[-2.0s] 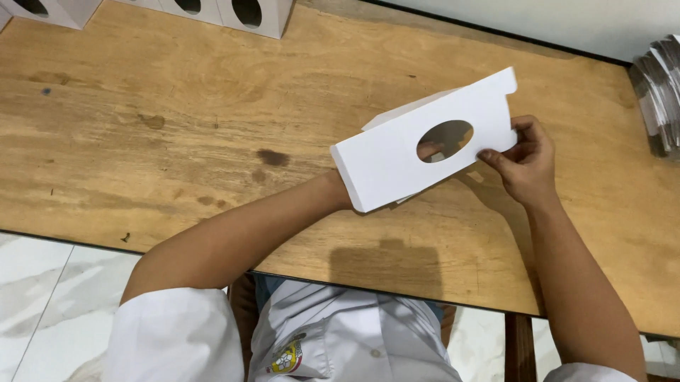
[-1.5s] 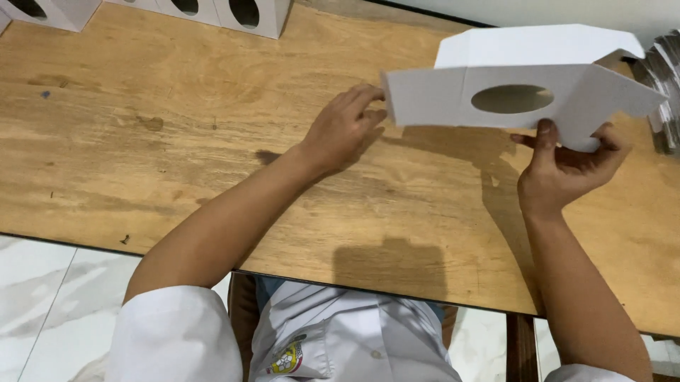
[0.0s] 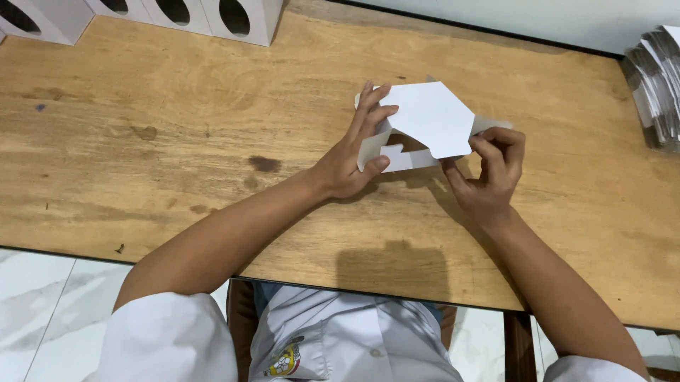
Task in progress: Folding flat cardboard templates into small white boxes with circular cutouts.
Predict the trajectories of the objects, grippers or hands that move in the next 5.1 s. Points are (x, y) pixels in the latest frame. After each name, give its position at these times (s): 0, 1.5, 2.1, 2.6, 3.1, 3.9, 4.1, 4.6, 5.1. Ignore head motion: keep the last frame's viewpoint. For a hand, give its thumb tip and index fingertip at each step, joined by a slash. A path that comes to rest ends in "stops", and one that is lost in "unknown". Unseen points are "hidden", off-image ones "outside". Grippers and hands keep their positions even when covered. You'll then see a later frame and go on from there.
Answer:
white cardboard box with oval cutout: (425, 123) (421, 112) (418, 119) (413, 113) (405, 111) (424, 109) (429, 110) (437, 113) (438, 114)
left hand: (391, 158)/(400, 109) (413, 157)/(418, 158) (420, 166)/(422, 169) (415, 165)/(413, 167) (414, 156)/(408, 162) (411, 166)/(413, 182) (420, 172)/(432, 176) (421, 180)/(430, 178) (426, 191)/(423, 183)
right hand: (445, 147)/(470, 139) (430, 154)/(439, 145) (448, 141)/(437, 155) (437, 146)/(425, 157) (429, 142)/(430, 150) (432, 154)/(433, 154) (437, 153)/(440, 150) (436, 157)/(442, 153) (435, 159)/(440, 156)

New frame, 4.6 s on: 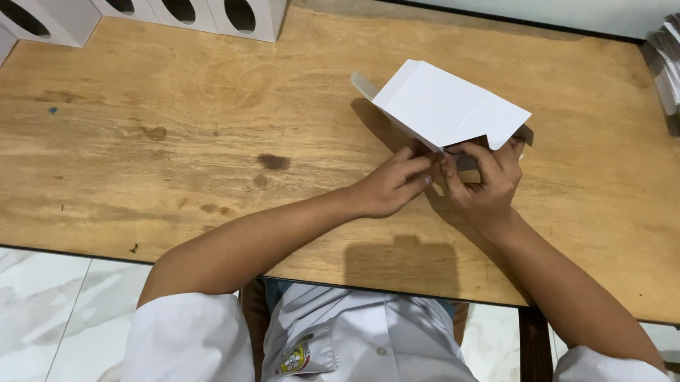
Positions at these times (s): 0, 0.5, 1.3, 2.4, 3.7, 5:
white cardboard box with oval cutout: (448, 108) (450, 108) (415, 101) (419, 99) (441, 93) (418, 117)
left hand: (433, 177)/(442, 174) (438, 188)/(435, 180) (414, 150)/(406, 154) (420, 152)/(398, 154) (398, 143)/(384, 122) (382, 125)/(361, 135)
right hand: (448, 153)/(454, 149) (448, 155)/(452, 152) (446, 163)/(456, 135) (436, 152)/(432, 122) (448, 148)/(479, 117) (414, 172)/(421, 154)

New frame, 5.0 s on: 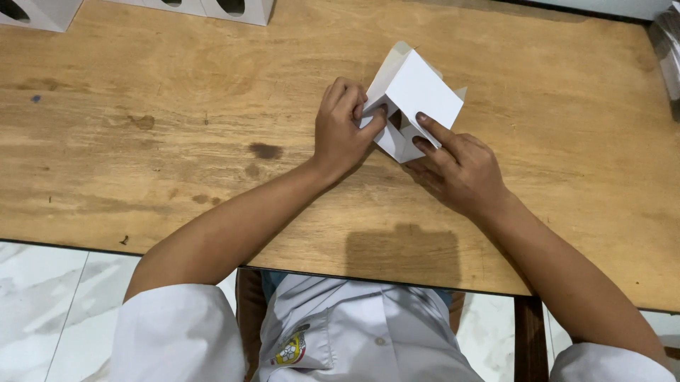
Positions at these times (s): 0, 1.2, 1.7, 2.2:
white cardboard box with oval cutout: (414, 102) (426, 70) (400, 95) (399, 101)
left hand: (378, 111)/(355, 121) (400, 115)/(388, 85) (416, 156)/(404, 148) (420, 166)/(415, 159)
right hand: (411, 159)/(417, 141) (448, 133)/(453, 95) (452, 138)/(459, 115) (438, 151)/(435, 148)

